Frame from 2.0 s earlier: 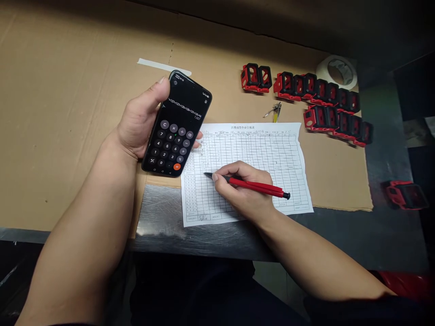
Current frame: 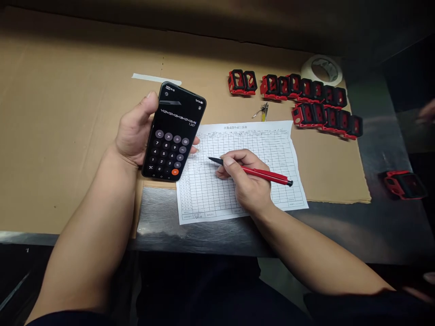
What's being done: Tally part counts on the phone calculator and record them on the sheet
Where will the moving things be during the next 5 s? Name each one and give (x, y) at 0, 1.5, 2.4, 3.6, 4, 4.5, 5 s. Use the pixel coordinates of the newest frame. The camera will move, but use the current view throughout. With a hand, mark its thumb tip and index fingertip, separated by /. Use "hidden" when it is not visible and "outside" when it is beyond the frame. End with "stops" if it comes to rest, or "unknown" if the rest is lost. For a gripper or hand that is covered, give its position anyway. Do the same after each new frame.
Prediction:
black smartphone: (174, 132) (166, 135) stops
red and black pen: (251, 171) (252, 162) (254, 153) (304, 171) (254, 163) (231, 163) (215, 159)
left hand: (155, 88)/(194, 119) (152, 93)/(185, 124) (154, 98)/(185, 124) (153, 92)/(187, 122) stops
right hand: (223, 157)/(221, 162) (234, 144)/(226, 144) (245, 155)/(235, 156) (295, 150)/(273, 147) (238, 156)/(233, 139) (241, 161)/(219, 150) (196, 183)/(199, 153)

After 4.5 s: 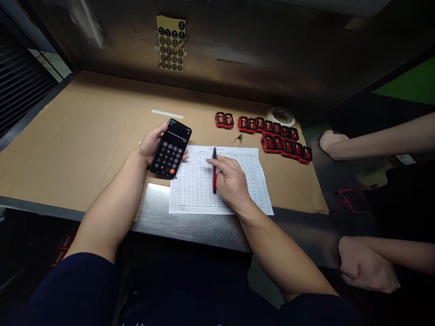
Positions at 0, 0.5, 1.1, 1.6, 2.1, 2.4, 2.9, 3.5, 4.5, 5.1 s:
black smartphone: (171, 149) (170, 148) (122, 280) outside (139, 314) hidden hidden hidden hidden hidden
red and black pen: (215, 170) (205, 168) (201, 172) (198, 174) (196, 174) (199, 172) (195, 176) (189, 181) (256, 184) (218, 188)
white paper record sheet: (218, 179) (218, 180) (222, 183) (219, 186) (214, 185) (216, 182) (211, 194) (210, 187) (202, 186) (205, 187)
left hand: (166, 120)/(186, 142) (165, 122)/(185, 141) (96, 252)/(134, 244) (124, 324)/(125, 323) (134, 297)/(131, 291) (139, 276)/(134, 274) (151, 257)/(148, 253) (175, 184)/(172, 168) (171, 189)/(166, 168) (171, 187)/(164, 170)
right hand: (222, 170)/(206, 160) (189, 186)/(193, 164) (177, 191)/(185, 160) (175, 183)/(187, 160) (178, 183)/(189, 161) (176, 177)/(189, 159) (162, 190)/(175, 172) (184, 189)/(186, 169) (240, 192)/(236, 187) (237, 213)/(234, 210)

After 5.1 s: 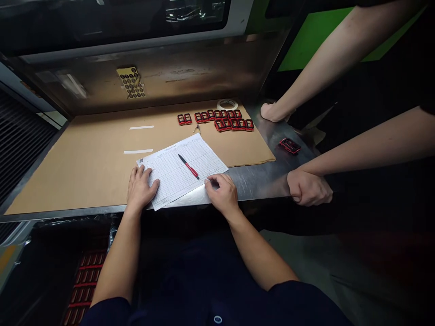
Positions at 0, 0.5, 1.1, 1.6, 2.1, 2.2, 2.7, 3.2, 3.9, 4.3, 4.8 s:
red and black pen: (189, 167) (186, 167) (226, 155) (221, 158) (221, 161) (217, 163) (213, 153) (196, 132) (209, 125) (198, 144) (194, 147)
white paper record sheet: (179, 169) (182, 173) (171, 181) (175, 175) (174, 174) (173, 175) (176, 174) (177, 162) stops
left hand: (156, 179)/(150, 170) (157, 179)/(149, 169) (139, 171)/(140, 165) (144, 176)/(139, 161) (144, 183)/(135, 164) (145, 182)/(134, 164) (157, 182)/(140, 165) (165, 167)/(145, 149) (166, 171)/(157, 153) (165, 172)/(156, 154) (161, 165)/(154, 159)
right hand: (208, 180)/(207, 180) (183, 173)/(186, 168) (216, 153)/(221, 154) (210, 152)/(211, 158) (208, 165)/(213, 162) (207, 166)/(213, 164) (212, 160)/(208, 146) (179, 147)/(188, 130) (193, 141)/(204, 122) (190, 138)/(189, 145) (187, 147)/(184, 140)

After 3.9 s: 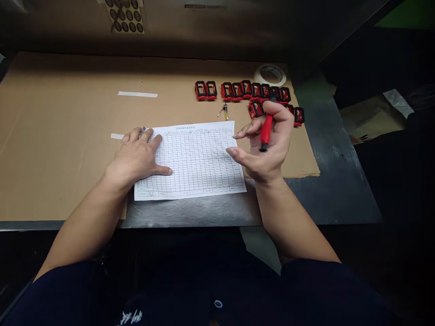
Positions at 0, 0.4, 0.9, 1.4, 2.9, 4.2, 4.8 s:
red and black pen: (268, 123) (227, 142) (221, 149) (224, 141) (208, 159) (199, 170) (199, 169)
white paper record sheet: (188, 160) (189, 159) (187, 158) (186, 157) (191, 151) (188, 156) (188, 156)
left hand: (170, 169)/(158, 139) (169, 169)/(156, 141) (164, 160)/(154, 147) (161, 169)/(146, 146) (166, 175)/(155, 136) (161, 173)/(146, 132) (156, 176)/(146, 136)
right hand: (229, 147)/(250, 111) (217, 131)/(210, 139) (209, 146)/(206, 134) (217, 145)/(208, 143) (196, 169)/(201, 156) (191, 183)/(190, 169) (190, 186)/(191, 169)

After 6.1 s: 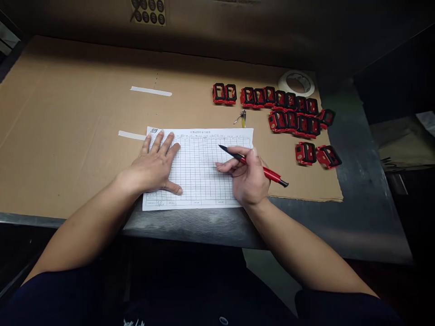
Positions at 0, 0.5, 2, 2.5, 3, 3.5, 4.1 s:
red and black pen: (253, 166) (255, 168) (240, 169) (244, 169) (242, 167) (245, 170) (243, 171)
left hand: (182, 191)/(176, 145) (181, 187)/(172, 139) (194, 175)/(180, 141) (195, 183)/(183, 148) (199, 179)/(191, 144) stops
right hand: (246, 148)/(227, 153) (229, 156)/(231, 157) (215, 161)/(218, 165) (218, 160)/(220, 165) stops

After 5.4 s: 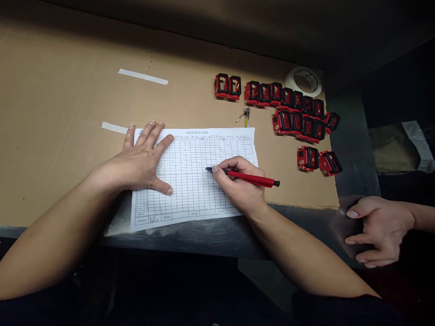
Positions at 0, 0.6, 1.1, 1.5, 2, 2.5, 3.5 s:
red and black pen: (243, 177) (242, 177) (243, 177) (241, 177) (241, 177) (254, 170) (208, 220)
left hand: (171, 190)/(170, 136) (175, 178)/(170, 136) (170, 183)/(166, 135) (169, 184)/(167, 135) (171, 185)/(166, 134) (171, 184)/(167, 134) (173, 174)/(170, 137)
right hand: (215, 167)/(217, 171) (215, 166)/(217, 171) (216, 167)/(219, 172) (215, 167)/(217, 171) (214, 168)/(217, 172) (225, 158)/(226, 163) (190, 236)/(180, 201)

